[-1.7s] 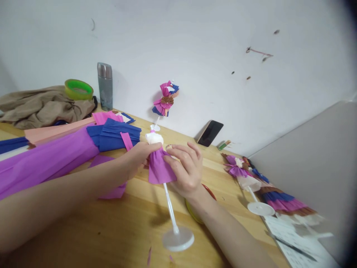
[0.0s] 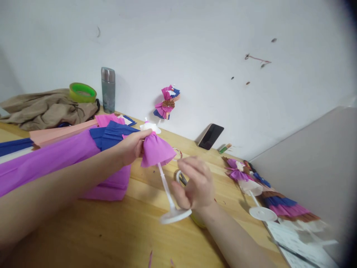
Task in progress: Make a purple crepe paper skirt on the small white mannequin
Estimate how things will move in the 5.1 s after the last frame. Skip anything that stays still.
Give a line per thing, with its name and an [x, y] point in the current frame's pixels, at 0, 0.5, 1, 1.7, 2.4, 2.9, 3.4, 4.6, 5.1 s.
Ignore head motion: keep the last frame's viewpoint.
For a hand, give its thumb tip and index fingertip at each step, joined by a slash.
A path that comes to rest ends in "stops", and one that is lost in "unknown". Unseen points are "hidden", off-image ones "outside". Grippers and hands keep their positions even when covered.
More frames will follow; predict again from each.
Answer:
small white mannequin with purple paper skirt: [158, 159] [156, 156] [155, 162] [153, 160] [159, 165] [157, 185] stops
left hand: [150, 134]/[155, 141] [148, 135]/[153, 142] [151, 135]/[158, 143] [145, 129]/[158, 139] [145, 137]/[143, 137] [157, 139]/[154, 148] [144, 181]/[154, 177] [154, 190]/[153, 195] [147, 183]/[145, 191]
right hand: [171, 183]/[170, 170] [165, 162]/[169, 174] [167, 162]/[167, 178] [151, 176]/[142, 194] [144, 184]/[150, 198] [156, 207]/[166, 224] [170, 186]/[168, 184] [165, 177]/[167, 189] [185, 169]/[181, 172]

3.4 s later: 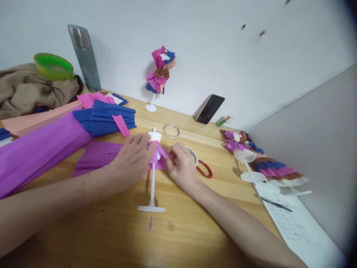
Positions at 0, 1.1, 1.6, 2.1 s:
left hand: [139, 161]/[149, 155] [150, 168]/[149, 173] [142, 162]/[140, 170] [142, 162]/[134, 173]
right hand: [166, 162]/[164, 161] [160, 154]/[163, 166] [181, 145]/[177, 147] unknown

